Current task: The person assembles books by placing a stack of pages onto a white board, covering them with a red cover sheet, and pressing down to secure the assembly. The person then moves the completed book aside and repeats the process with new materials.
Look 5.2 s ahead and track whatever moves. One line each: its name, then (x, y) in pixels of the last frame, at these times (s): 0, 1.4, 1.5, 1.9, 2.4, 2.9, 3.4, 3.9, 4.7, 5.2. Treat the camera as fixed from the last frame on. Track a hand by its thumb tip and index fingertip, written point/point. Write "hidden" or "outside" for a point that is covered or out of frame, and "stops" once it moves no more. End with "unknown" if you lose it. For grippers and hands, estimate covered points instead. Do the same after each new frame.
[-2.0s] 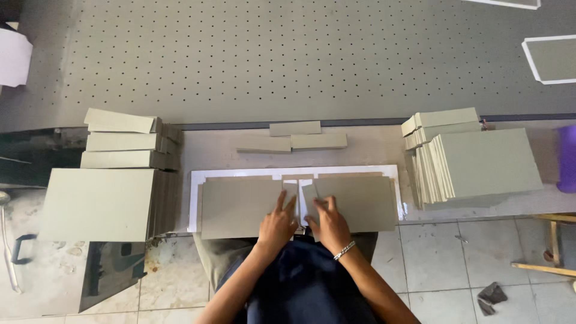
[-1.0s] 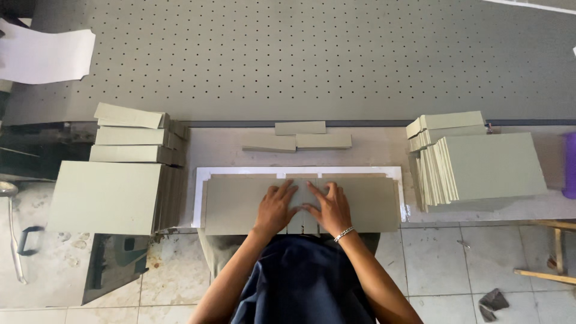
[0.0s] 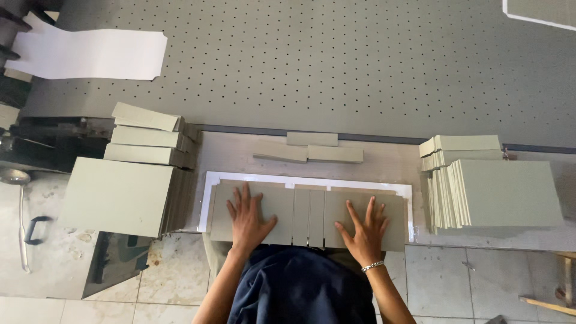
red cover sheet with white back: (88, 54) (88, 54) (88, 54) (95, 40) (94, 145) hidden (374, 243) (355, 229) (343, 223) (317, 223)
left hand: (275, 218)/(261, 194) (271, 201)/(244, 174) (270, 201)/(242, 174) (271, 200)/(241, 172) (254, 159)/(217, 139) (256, 143)/(256, 139) (211, 196)/(205, 176) (206, 205)/(211, 188) (202, 200)/(206, 187) (215, 200)/(219, 189)
right hand: (337, 224)/(349, 202) (240, 124)/(235, 96) (230, 115)/(225, 87) (249, 95)/(230, 72) (288, 158)/(277, 159) (502, 198)/(537, 207) (436, 214)/(434, 204) (414, 220)/(411, 208) (410, 219)/(407, 207) (406, 220)/(407, 211)

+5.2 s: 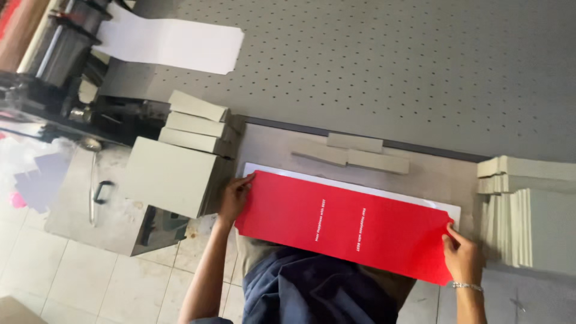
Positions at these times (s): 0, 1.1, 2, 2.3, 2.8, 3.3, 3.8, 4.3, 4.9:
red cover sheet with white back: (342, 225) (338, 218) (345, 221) (345, 220) (344, 220) (345, 218) (351, 216) (365, 169) (365, 85)
narrow grey spine strip: hidden hidden hidden hidden hidden hidden hidden (352, 167) (355, 85)
narrow grey spine strip: hidden hidden hidden hidden hidden hidden hidden (373, 171) (370, 86)
large grey board: hidden hidden hidden hidden hidden hidden hidden (288, 162) (308, 81)
large grey board: hidden hidden hidden hidden hidden hidden hidden (438, 188) (425, 90)
left hand: (248, 185)/(253, 175) (250, 189)/(253, 174) (309, 202)/(301, 177) (282, 192)/(269, 170) (282, 190)/(267, 168) (324, 237)/(343, 232) (309, 219)/(323, 213) (253, 158)/(249, 146) (278, 69)/(254, 56)
right hand: (445, 236)/(447, 227) (262, 216)/(266, 192) (413, 215)/(434, 197) (363, 207)/(383, 187) (406, 214)/(428, 196) (358, 245)/(343, 229) (394, 234)/(377, 220) (489, 202)/(503, 212) (460, 95)/(502, 81)

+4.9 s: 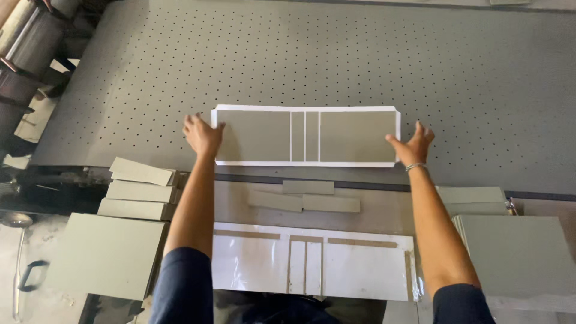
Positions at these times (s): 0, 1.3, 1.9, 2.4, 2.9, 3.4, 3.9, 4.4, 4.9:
red cover sheet with white back: (306, 136) (460, 156) (460, 156) (460, 156) (460, 156) (460, 156) (460, 156) hidden hidden
narrow grey spine strip: (298, 136) (454, 153) (454, 153) (454, 153) (454, 153) (454, 153) hidden hidden hidden
narrow grey spine strip: (311, 136) (469, 153) (469, 153) (469, 153) (469, 153) (469, 153) hidden hidden hidden
large grey board: (254, 136) (411, 154) (411, 154) (411, 154) (411, 154) (411, 154) hidden hidden hidden
large grey board: (358, 136) (509, 152) (509, 152) (509, 152) (509, 152) (509, 152) hidden hidden hidden
large grey board: (518, 255) (518, 255) (440, 280) (361, 279) (361, 271) (366, 268) stops
large grey board: (106, 256) (106, 256) (106, 256) (106, 256) (106, 256) (106, 256) (103, 260) (203, 258) (249, 266)
right hand: (389, 137)/(419, 124) (479, 273)/(499, 264) (428, 315)/(414, 302) (356, 306)/(345, 301) (348, 305)/(344, 292) (334, 278)/(336, 262) (328, 270)/(330, 259) (341, 270)/(346, 261) (344, 276)/(349, 267)

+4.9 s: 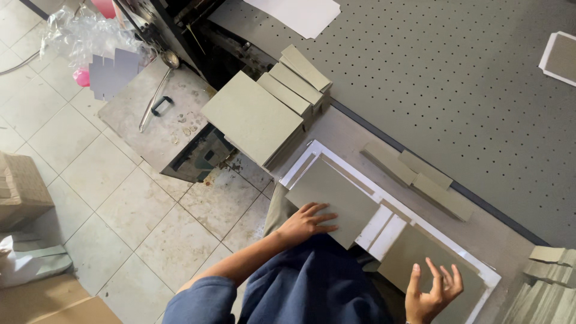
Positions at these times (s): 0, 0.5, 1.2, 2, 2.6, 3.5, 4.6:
narrow grey spine strip: (389, 162) (389, 162) (389, 162) (402, 158) (380, 227) (374, 226) (369, 231)
narrow grey spine strip: (443, 195) (443, 195) (443, 195) (444, 186) (390, 237) (388, 236) (382, 241)
left hand: (324, 228)/(337, 227) (327, 238)/(337, 223) (365, 206)/(362, 195) (384, 154)/(392, 145) (377, 243)/(382, 225) (380, 235)/(385, 216) (360, 218)/(364, 205)
right hand: (419, 265)/(428, 261) (412, 264)/(421, 258) (415, 234)/(424, 227) (440, 203)/(457, 193) (377, 247)/(390, 238) (382, 234)/(400, 218) (408, 242)/(449, 232)

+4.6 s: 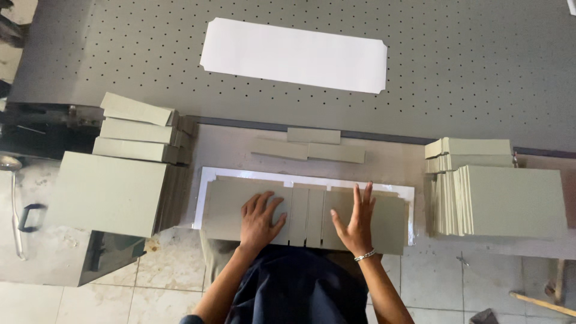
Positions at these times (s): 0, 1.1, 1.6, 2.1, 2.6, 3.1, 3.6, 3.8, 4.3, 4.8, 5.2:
red cover sheet with white back: (294, 56) (303, 73) (391, 116) (479, 160) (299, 225) (286, 227) (287, 227) (288, 228) (303, 223) (310, 222) (310, 221)
left hand: (284, 214)/(282, 200) (304, 172)/(290, 148) (308, 146)/(309, 127) (298, 148)/(302, 141) (187, 196)/(185, 182) (182, 209)/(193, 193) (186, 206)/(193, 191) (182, 209)/(194, 190) (201, 205)/(208, 188) (203, 204)/(216, 186) (204, 204)/(217, 186)
right hand: (332, 211)/(356, 184) (387, 93)/(391, 92) unknown

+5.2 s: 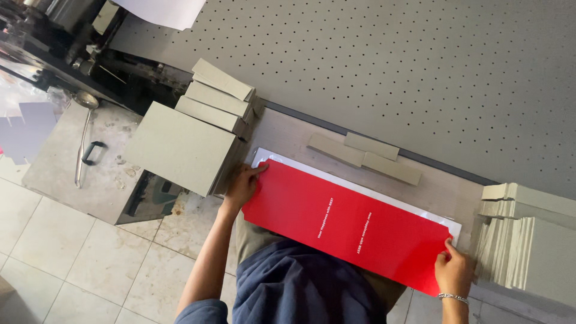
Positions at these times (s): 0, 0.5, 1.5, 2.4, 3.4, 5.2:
red cover sheet with white back: (345, 225) (348, 221) (348, 220) (355, 222) (405, 117) outside
large grey board: (553, 259) (553, 259) (553, 259) (553, 259) (553, 259) (524, 279)
left hand: (251, 179)/(268, 166) (260, 181)/(265, 165) (288, 184)/(279, 158) (330, 240)/(346, 241) (310, 68)/(300, 70) (291, 239)/(296, 234)
right hand: (446, 255)/(445, 240) (329, 206)/(338, 190) (413, 222)/(432, 208) (356, 245)/(348, 230) (518, 125)/(534, 120) (535, 310)/(532, 291)

